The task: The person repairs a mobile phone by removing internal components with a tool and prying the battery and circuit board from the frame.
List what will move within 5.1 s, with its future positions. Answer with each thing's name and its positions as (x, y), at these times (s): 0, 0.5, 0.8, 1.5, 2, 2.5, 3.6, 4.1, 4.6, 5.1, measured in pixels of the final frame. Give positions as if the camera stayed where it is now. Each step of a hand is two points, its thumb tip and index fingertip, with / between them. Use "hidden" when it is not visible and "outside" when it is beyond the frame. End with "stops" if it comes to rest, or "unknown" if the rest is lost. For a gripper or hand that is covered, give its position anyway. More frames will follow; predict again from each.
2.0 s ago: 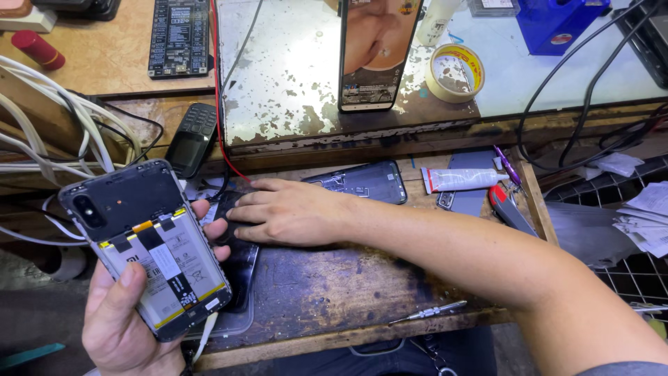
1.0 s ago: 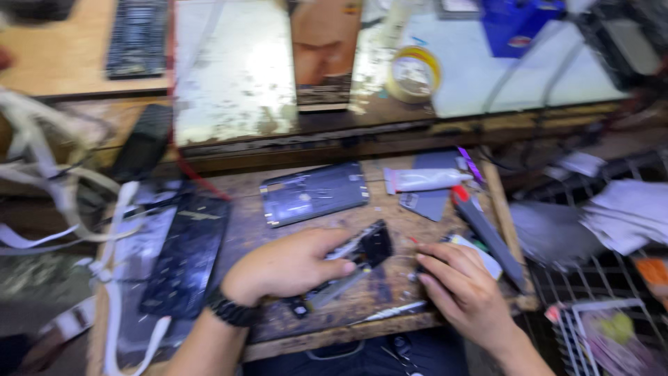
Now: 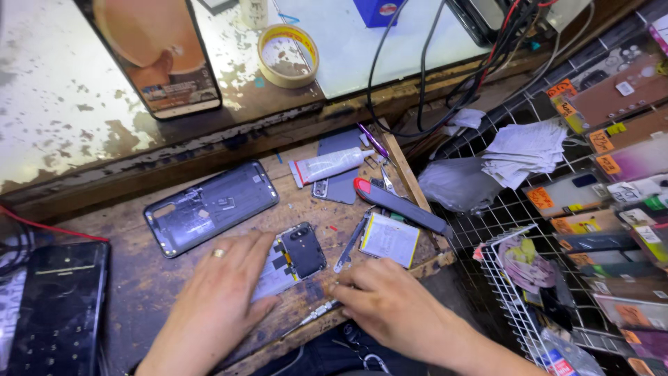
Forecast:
opened phone with exposed battery: (273, 267) (268, 269) (265, 269) (249, 276) (253, 275) stops
small metal screwdriver: (316, 313) (326, 263) (332, 227) (295, 227) hidden hidden hidden (289, 222) (290, 221) (284, 230)
left hand: (274, 300)/(270, 231) (272, 298)/(263, 236) (265, 284)/(251, 234) (234, 245)/(231, 233) (241, 244)/(231, 227) (223, 239)/(202, 203) (252, 240)/(248, 228) (262, 243)/(257, 234) (265, 237)/(257, 240) (266, 243)/(261, 238)
right hand: (349, 311)/(338, 291) (354, 300)/(346, 288) (331, 234)/(338, 205) (288, 232)/(287, 210) (276, 240)/(269, 219) (280, 241)/(270, 221) (277, 241)/(266, 210) (291, 228)/(286, 197) (289, 229)/(279, 199) (282, 239)/(275, 208)

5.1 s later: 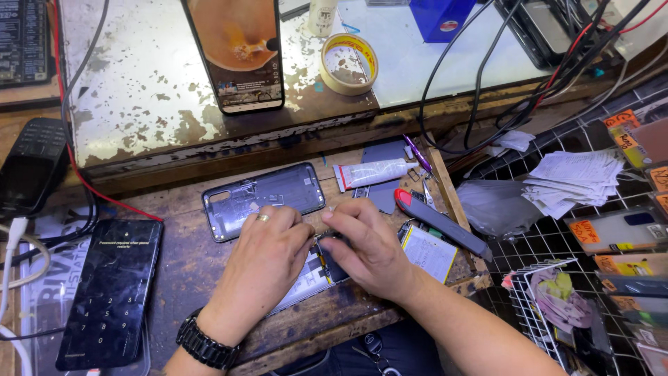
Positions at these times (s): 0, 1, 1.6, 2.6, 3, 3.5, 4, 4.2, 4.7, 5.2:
small metal screwdriver: (328, 234) (336, 226) (351, 225) (347, 243) (343, 249) (340, 252) (336, 254) (335, 255) (345, 260) (356, 265)
left hand: (311, 245)/(307, 239) (318, 244)/(312, 237) (312, 247)/(307, 241) (306, 225)/(306, 209) (315, 283)/(312, 241) (309, 292)/(315, 240) (311, 294)/(315, 239) stops
right hand: (328, 243)/(328, 213) (331, 236)/(331, 200) (346, 242)/(360, 199) (345, 256)/(355, 217) (341, 260)/(349, 226) (333, 276)/(329, 261) (336, 268)/(335, 246) (338, 263)/(334, 238) (334, 274)/(333, 244) (360, 274)/(370, 247)

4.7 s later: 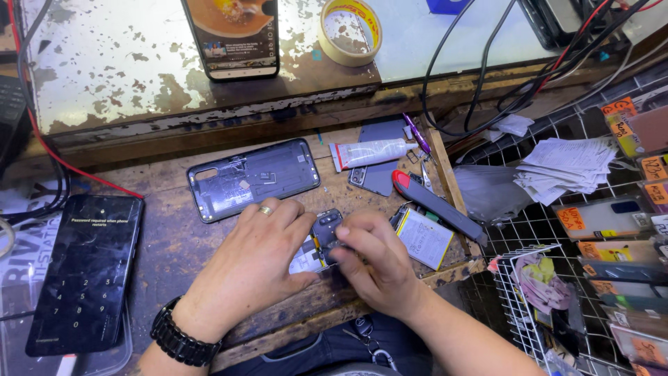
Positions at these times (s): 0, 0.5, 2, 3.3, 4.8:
small metal screwdriver: (349, 241) (360, 247) (342, 262) (343, 260) (373, 259)
right hand: (335, 255)/(338, 224) (363, 256)/(378, 228) (349, 267)/(350, 248) (349, 268)/(354, 250) (369, 262)/(388, 251)

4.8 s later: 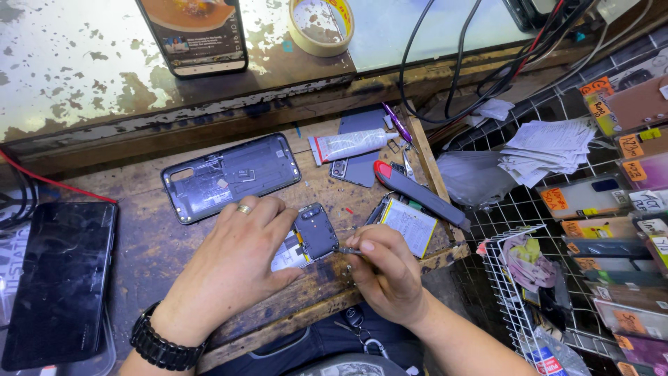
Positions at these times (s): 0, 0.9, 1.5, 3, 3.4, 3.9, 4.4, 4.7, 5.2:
small metal screwdriver: (353, 251) (350, 253) (348, 246) (358, 233) (350, 238) (348, 214) (345, 216) (335, 223) (341, 213)
right hand: (351, 254)/(366, 243) (350, 257)/(357, 247) (351, 256)/(349, 238) (358, 242)/(371, 215) (349, 247)/(352, 224) (348, 221)/(358, 194) (340, 225)/(352, 198) (333, 229)/(339, 206) (342, 223)/(342, 196)

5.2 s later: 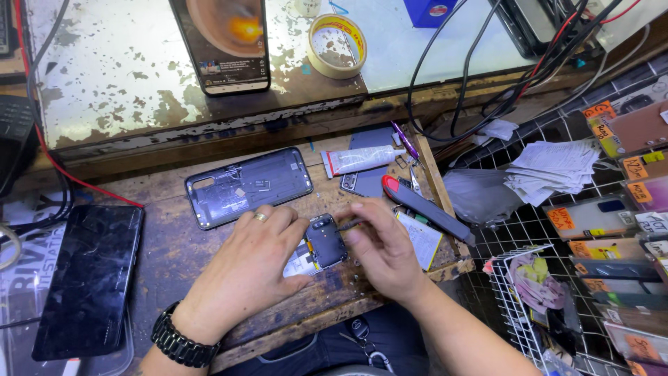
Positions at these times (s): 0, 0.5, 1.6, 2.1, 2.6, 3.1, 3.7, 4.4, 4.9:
small metal screwdriver: (351, 223) (353, 222) (346, 231) (338, 229) (339, 225) (336, 229) (343, 222) (338, 208) (334, 216)
right hand: (351, 233)/(352, 208) (352, 229)/(357, 201) (348, 238)/(358, 212) (341, 235)/(344, 214) (341, 229)/(336, 205) (337, 239)/(330, 213) (341, 234)/(342, 203) (334, 216)/(339, 186) (324, 221)/(335, 199)

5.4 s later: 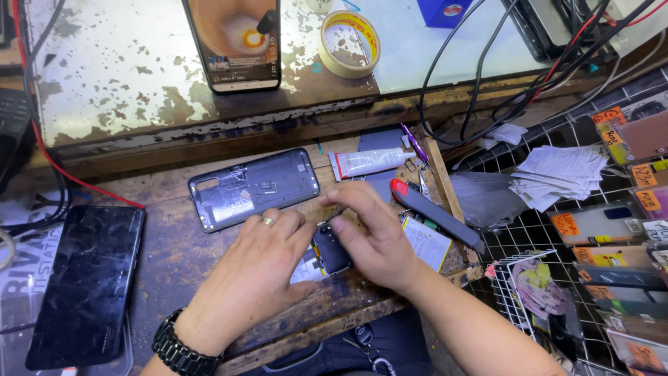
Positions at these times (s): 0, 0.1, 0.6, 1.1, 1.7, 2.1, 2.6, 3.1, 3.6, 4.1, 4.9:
opened phone with exposed battery: (302, 263) (301, 263) (306, 260) (306, 260) (305, 261) (305, 259) (307, 259) (307, 260) (310, 261) (309, 260) (320, 259)
small metal screwdriver: (335, 214) (336, 213) (342, 210) (343, 213) (343, 212) (369, 203) (368, 205) (356, 212) (359, 207) (359, 209) (373, 212)
left hand: (309, 287)/(316, 223) (308, 288)/(319, 220) (313, 285)/(324, 207) (312, 285)/(315, 228) (311, 286)/(315, 227) (312, 286)/(315, 229) (313, 288)/(319, 228) (312, 287)/(320, 228) (315, 286)/(319, 228) (316, 287)/(318, 229) (320, 288)/(327, 226)
right hand: (336, 220)/(329, 194) (335, 221)/(332, 197) (340, 213)/(339, 190) (339, 216)/(343, 193) (343, 222)/(341, 192) (363, 219)/(380, 179) (362, 217)/(378, 178) (356, 216)/(357, 196) (355, 213)/(356, 190) (354, 217)/(354, 192) (362, 220)/(371, 189)

